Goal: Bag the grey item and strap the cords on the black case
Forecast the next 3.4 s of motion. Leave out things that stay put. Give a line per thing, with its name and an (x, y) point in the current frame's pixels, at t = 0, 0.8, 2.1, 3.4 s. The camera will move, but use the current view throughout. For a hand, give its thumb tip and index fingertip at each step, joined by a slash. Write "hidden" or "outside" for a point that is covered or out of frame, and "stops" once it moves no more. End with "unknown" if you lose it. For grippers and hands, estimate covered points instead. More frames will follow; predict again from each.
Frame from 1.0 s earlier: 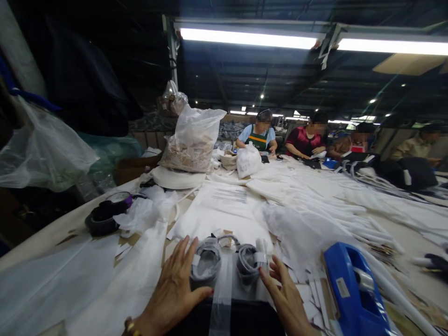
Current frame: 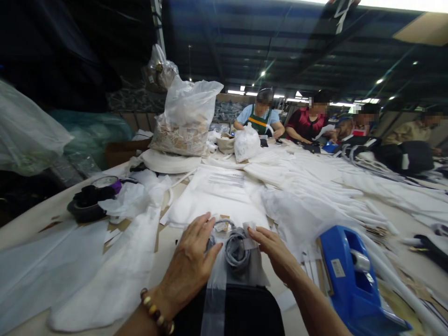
black case with coiled grey cords: (217, 289) (213, 295) (209, 294) (217, 298)
left hand: (218, 243)/(218, 222) (260, 236)/(247, 232) (256, 250)/(246, 237) (198, 243)/(192, 251)
right hand: (249, 230)/(246, 240) (240, 219)/(252, 234) (245, 220)/(252, 233) (183, 226)/(189, 228)

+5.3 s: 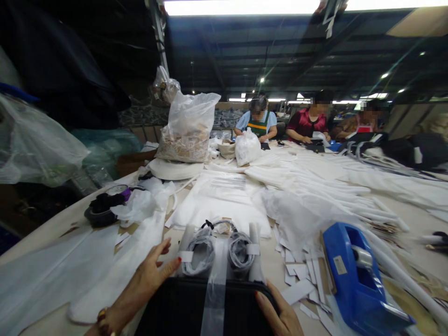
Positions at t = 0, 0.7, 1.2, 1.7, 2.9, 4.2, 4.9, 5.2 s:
black case with coiled grey cords: (216, 287) (217, 286) (216, 285) (218, 283) (219, 275) (219, 274) (218, 283) (219, 285)
left hand: (180, 252)/(174, 239) (219, 226)/(215, 223) (219, 224)/(218, 217) (217, 224)/(217, 220) (222, 229)/(227, 226) stops

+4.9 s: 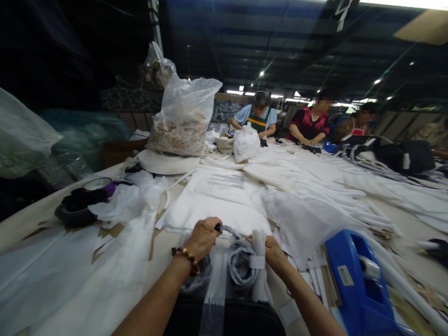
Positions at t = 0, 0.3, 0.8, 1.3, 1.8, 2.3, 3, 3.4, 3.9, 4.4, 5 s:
black case with coiled grey cords: (217, 299) (217, 302) (217, 300) (221, 277) (223, 271) (224, 271) (223, 271) (223, 270) (221, 279) (218, 282) (216, 285)
right hand: (249, 241)/(247, 250) (245, 240)/(241, 247) (255, 243)/(251, 243) (251, 243)/(251, 242) (247, 242)/(246, 245) (250, 245)/(244, 240) (250, 243)/(244, 241) (250, 243)/(246, 239) (264, 257)/(260, 266) (269, 256)/(265, 260) (260, 265)/(251, 260)

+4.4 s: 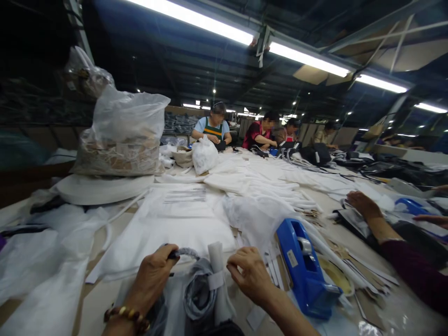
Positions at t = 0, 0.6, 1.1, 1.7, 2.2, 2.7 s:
black case with coiled grey cords: (176, 321) (174, 324) (171, 325) (172, 320) (174, 302) hidden
left hand: (177, 256)/(180, 254) (178, 257)/(180, 256) (178, 256)/(176, 252) (181, 259)/(176, 252) (171, 257)/(164, 250) unknown
right hand: (230, 266)/(227, 272) (224, 278)/(215, 277) (219, 285)/(212, 280) (225, 265)/(217, 257) (226, 265)/(219, 257) (226, 277)/(212, 268)

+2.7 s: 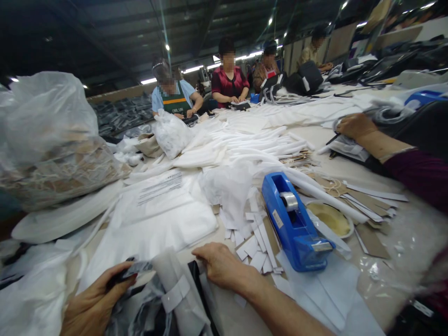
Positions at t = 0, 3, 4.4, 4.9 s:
black case with coiled grey cords: hidden outside (162, 335) (184, 308)
right hand: (205, 266)/(188, 263) (352, 241)/(340, 224) (125, 273)/(149, 262) (125, 250)/(135, 254)

